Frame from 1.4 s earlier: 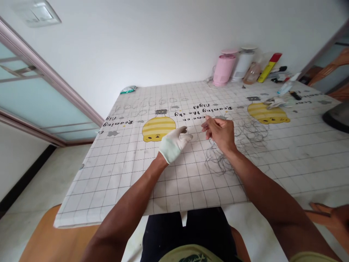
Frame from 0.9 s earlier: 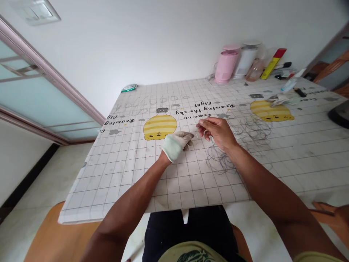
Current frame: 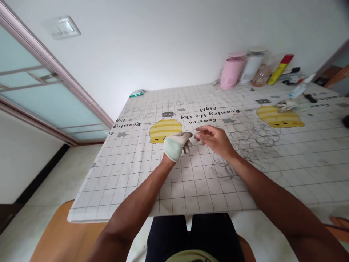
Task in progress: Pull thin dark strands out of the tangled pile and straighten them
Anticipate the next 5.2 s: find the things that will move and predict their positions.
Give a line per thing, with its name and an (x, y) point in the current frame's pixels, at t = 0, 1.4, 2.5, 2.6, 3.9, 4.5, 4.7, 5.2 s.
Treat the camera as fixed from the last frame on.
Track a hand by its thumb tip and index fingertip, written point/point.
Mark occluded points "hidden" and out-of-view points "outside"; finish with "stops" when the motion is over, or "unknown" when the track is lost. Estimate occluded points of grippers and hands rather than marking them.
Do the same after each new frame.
thin dark strand: (194, 134) (192, 137) (193, 140) (194, 138) (194, 140) (201, 140) (202, 140) (199, 137)
left hand: (191, 135)/(193, 139) (188, 138)/(192, 135) (191, 139)/(194, 143) (191, 139)/(194, 143) (191, 137)/(191, 139) (202, 144)/(197, 148) (203, 144)/(198, 149) (198, 138)/(198, 143)
right hand: (197, 134)/(195, 132) (197, 138)/(193, 138) (195, 139)/(194, 140) (195, 137)/(195, 138) (196, 137)/(195, 143) (205, 129)/(199, 128) (204, 130)/(199, 132) (205, 127)/(200, 134)

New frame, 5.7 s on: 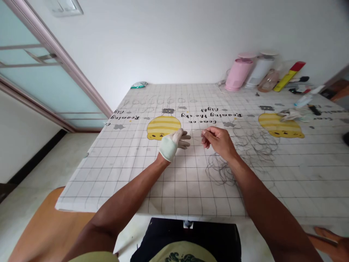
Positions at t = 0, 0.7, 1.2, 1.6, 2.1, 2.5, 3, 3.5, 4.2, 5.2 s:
thin dark strand: (197, 135) (200, 105) (192, 104) stops
thin dark strand: hidden hidden hidden hidden hidden hidden (256, 132) (240, 119) (263, 113) (190, 132)
left hand: (184, 129)/(188, 134) (191, 142)/(193, 144) (189, 143)/(193, 142) (188, 141)/(191, 140) (188, 140)/(191, 140) (188, 140)/(190, 140) (188, 141)/(191, 140) (188, 141)/(191, 140) (188, 141)/(191, 140) (183, 130)/(183, 123)
right hand: (202, 130)/(203, 138) (199, 103)/(204, 109) (192, 109)/(195, 110) (206, 111)/(209, 114) (237, 135)/(234, 135) (237, 135)/(236, 137) (262, 128)/(258, 129) (244, 121)/(240, 118) (273, 103)/(270, 101) (195, 133)/(196, 134)

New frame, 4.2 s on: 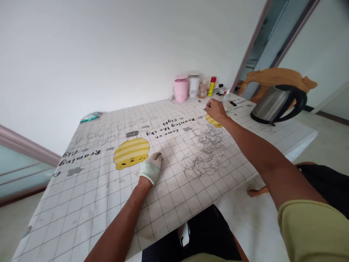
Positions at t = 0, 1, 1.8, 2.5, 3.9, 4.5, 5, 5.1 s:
thin dark strand: (205, 115) (157, 148) (148, 161) (154, 154) (156, 154) (156, 152) (162, 157) (166, 160)
left hand: (160, 156)/(162, 154) (151, 149)/(149, 142) (139, 151)/(137, 144) (149, 152)/(146, 144) (155, 152)/(159, 155) (154, 152)/(155, 156) (161, 164)/(161, 166) (165, 170)/(165, 172)
right hand: (207, 107)/(205, 106) (161, 148)/(162, 148) (152, 166)/(160, 172) (154, 151)/(157, 158) (156, 151)/(160, 157) (158, 148)/(157, 149) (163, 148)/(163, 152) (166, 152)/(168, 158)

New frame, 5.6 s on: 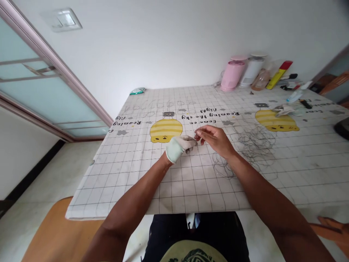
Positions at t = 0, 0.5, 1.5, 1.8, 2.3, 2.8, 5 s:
thin dark strand: (196, 139) (198, 142) (204, 134) (202, 135) (193, 140) (193, 139) (202, 138)
left hand: (196, 143)/(196, 145) (199, 150)/(199, 152) (201, 146)/(199, 135) (196, 141)/(197, 139) (191, 137)/(191, 143) (193, 139)/(194, 140) (198, 145)/(199, 151)
right hand: (199, 132)/(196, 134) (198, 135)/(197, 138) (206, 126)/(209, 132) (207, 126)/(209, 132) (194, 136)/(194, 144) (194, 136)/(194, 143) (206, 124)/(205, 135)

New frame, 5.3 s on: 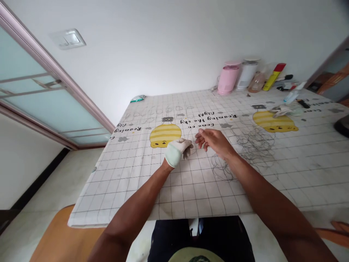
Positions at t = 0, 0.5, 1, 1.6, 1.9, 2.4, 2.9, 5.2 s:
thin dark strand: (195, 139) (196, 145) (194, 141) (193, 137) (193, 138) (190, 140) stops
left hand: (190, 141)/(192, 148) (196, 151)/(196, 157) (194, 144)/(194, 151) (182, 132)/(186, 136) (190, 139)/(187, 133) (187, 142)/(185, 136) (183, 142)/(185, 137) (183, 143)/(184, 139)
right hand: (200, 129)/(197, 138) (196, 139)/(193, 139) (201, 130)/(194, 133) (197, 134)/(199, 140) (198, 136)/(199, 143) (195, 141)/(194, 146) (194, 141)/(192, 146) (193, 142)/(191, 146)

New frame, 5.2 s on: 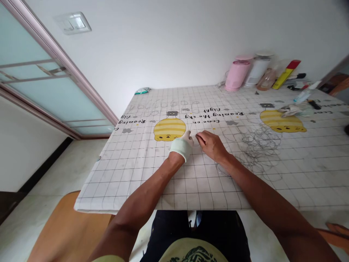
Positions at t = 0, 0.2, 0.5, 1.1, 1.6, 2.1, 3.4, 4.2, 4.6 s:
thin dark strand: (194, 136) (194, 136) (195, 135) (198, 132) (207, 108) (206, 100) stops
thin dark strand: hidden hidden hidden hidden hidden hidden (237, 136) (228, 127) (200, 135)
left hand: (188, 138)/(189, 134) (189, 141)/(189, 135) (191, 139)/(189, 131) (192, 132)/(194, 139) (193, 136)/(195, 137) (193, 138)/(195, 137) (192, 137)/(194, 135) (199, 134)/(202, 134) (190, 129)/(194, 129)
right hand: (199, 137)/(196, 141) (198, 137)/(196, 140) (201, 135)/(199, 138) (205, 132)/(201, 134) (211, 105)/(210, 107) (207, 99)/(206, 100) (240, 130)/(238, 133) (233, 128)/(227, 126) (206, 138)/(199, 136)

